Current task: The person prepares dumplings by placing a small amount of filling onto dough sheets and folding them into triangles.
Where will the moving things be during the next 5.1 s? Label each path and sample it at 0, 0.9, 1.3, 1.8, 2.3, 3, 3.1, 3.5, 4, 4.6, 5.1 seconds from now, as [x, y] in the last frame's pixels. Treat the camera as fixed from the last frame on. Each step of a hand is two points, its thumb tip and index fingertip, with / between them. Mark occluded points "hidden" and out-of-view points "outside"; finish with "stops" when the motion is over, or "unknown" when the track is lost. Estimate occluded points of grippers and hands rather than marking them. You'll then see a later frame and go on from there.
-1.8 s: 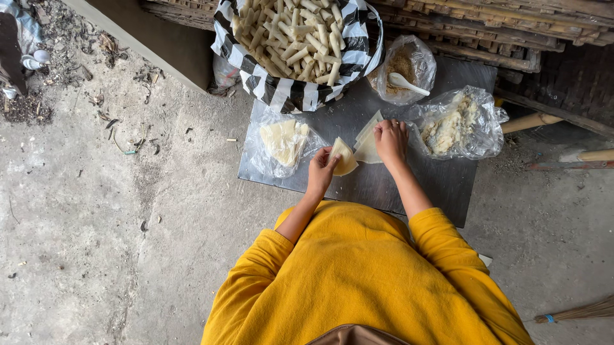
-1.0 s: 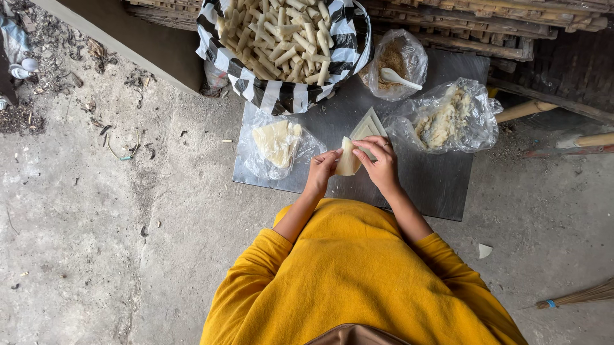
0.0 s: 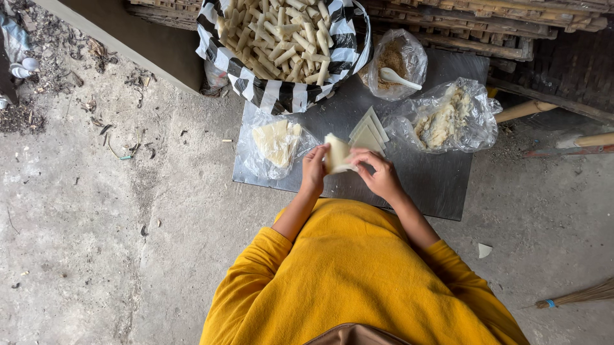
small stack of triangular dough sheets: [336, 153] [324, 152] [333, 152] [353, 160] [328, 157] [323, 163] stops
thin triangular dough sheet: [345, 165] [367, 156] [379, 161] [407, 169] [407, 169] [407, 169] [407, 169] [407, 169] [401, 174] [380, 176] [364, 161]
thin triangular dough sheet: hidden hidden hidden [351, 146] [367, 155] [364, 151] [364, 151] [364, 152] [366, 153] [371, 151] hidden
torn dough scrap: hidden hidden hidden hidden hidden hidden hidden hidden hidden [355, 137] [331, 117]
left hand: [326, 146]/[331, 149] [314, 145]/[319, 150] [321, 147]/[327, 150] [347, 156]/[352, 154] [319, 147]/[320, 150] [359, 155]/[351, 144] [358, 157]/[352, 145] [357, 157]/[352, 147] [389, 171]/[386, 155] [362, 142]/[354, 145] [347, 141]/[351, 130]
right hand: [355, 164]/[356, 162] [372, 145]/[376, 140] [385, 148]/[386, 145] [355, 159]/[360, 147] [382, 146]/[377, 142] [370, 145]/[376, 136] [370, 145]/[375, 136] [373, 145]/[379, 137] [402, 172]/[410, 169] [379, 172]/[378, 172] [368, 157]/[370, 150]

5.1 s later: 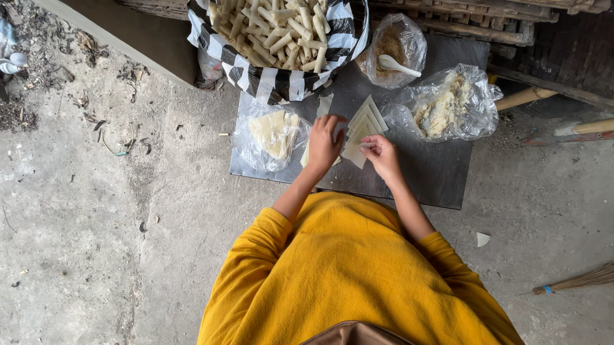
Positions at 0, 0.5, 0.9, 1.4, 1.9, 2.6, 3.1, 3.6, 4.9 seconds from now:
small stack of triangular dough sheets: [307, 157] [307, 157] [307, 157] [312, 153] [319, 153] stops
thin triangular dough sheet: hidden hidden hidden [329, 148] [356, 158] [362, 161] [362, 162] [363, 164] [370, 154]
left hand: [340, 132]/[343, 121] [308, 159]/[300, 154] [306, 163]/[302, 162] [326, 168]/[320, 158] [347, 162]/[340, 150] [323, 106]/[316, 98] [357, 165]/[355, 151] [313, 158]/[309, 153] [317, 158]/[312, 154]
right hand: [361, 148]/[364, 141] [372, 150]/[376, 137] [343, 154]/[343, 151] [335, 153]/[338, 143] [366, 151]/[374, 134] [374, 151]/[381, 137] [367, 162]/[368, 152] [374, 164]/[380, 154] [323, 154]/[324, 148]

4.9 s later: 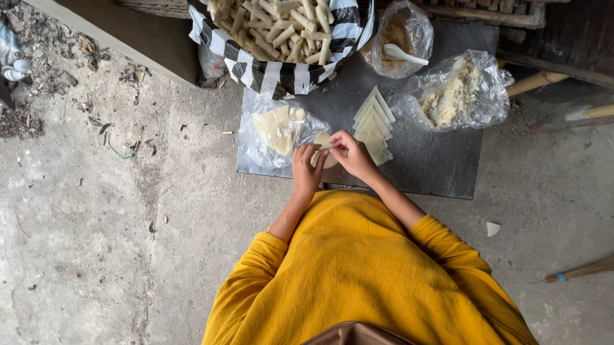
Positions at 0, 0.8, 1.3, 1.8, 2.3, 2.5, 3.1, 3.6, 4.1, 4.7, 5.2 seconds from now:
left hand: [325, 153]/[320, 149] [327, 154]/[326, 144] [337, 155]/[336, 146] [349, 157]/[347, 144] [367, 139]/[355, 116] stops
right hand: [331, 148]/[332, 142] [477, 102]/[472, 85] [462, 91]/[451, 76] [461, 95]/[445, 91] [392, 140]/[370, 128] [400, 139]/[372, 124] [403, 126]/[366, 128] [407, 102]/[365, 104] [399, 86]/[371, 70] [383, 104]/[362, 78] [393, 103]/[370, 85]

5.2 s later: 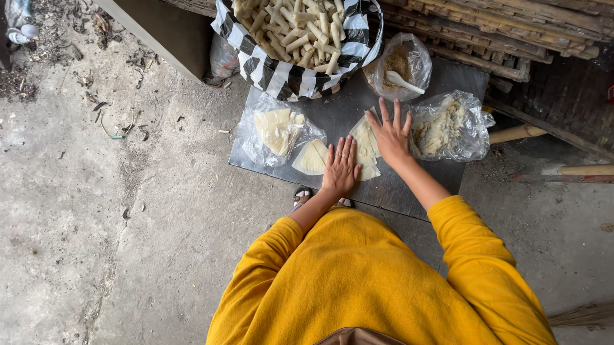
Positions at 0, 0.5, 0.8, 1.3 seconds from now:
right hand: [388, 134]/[368, 113] [386, 133]/[363, 113] [387, 139]/[369, 115] [391, 150]/[371, 125]

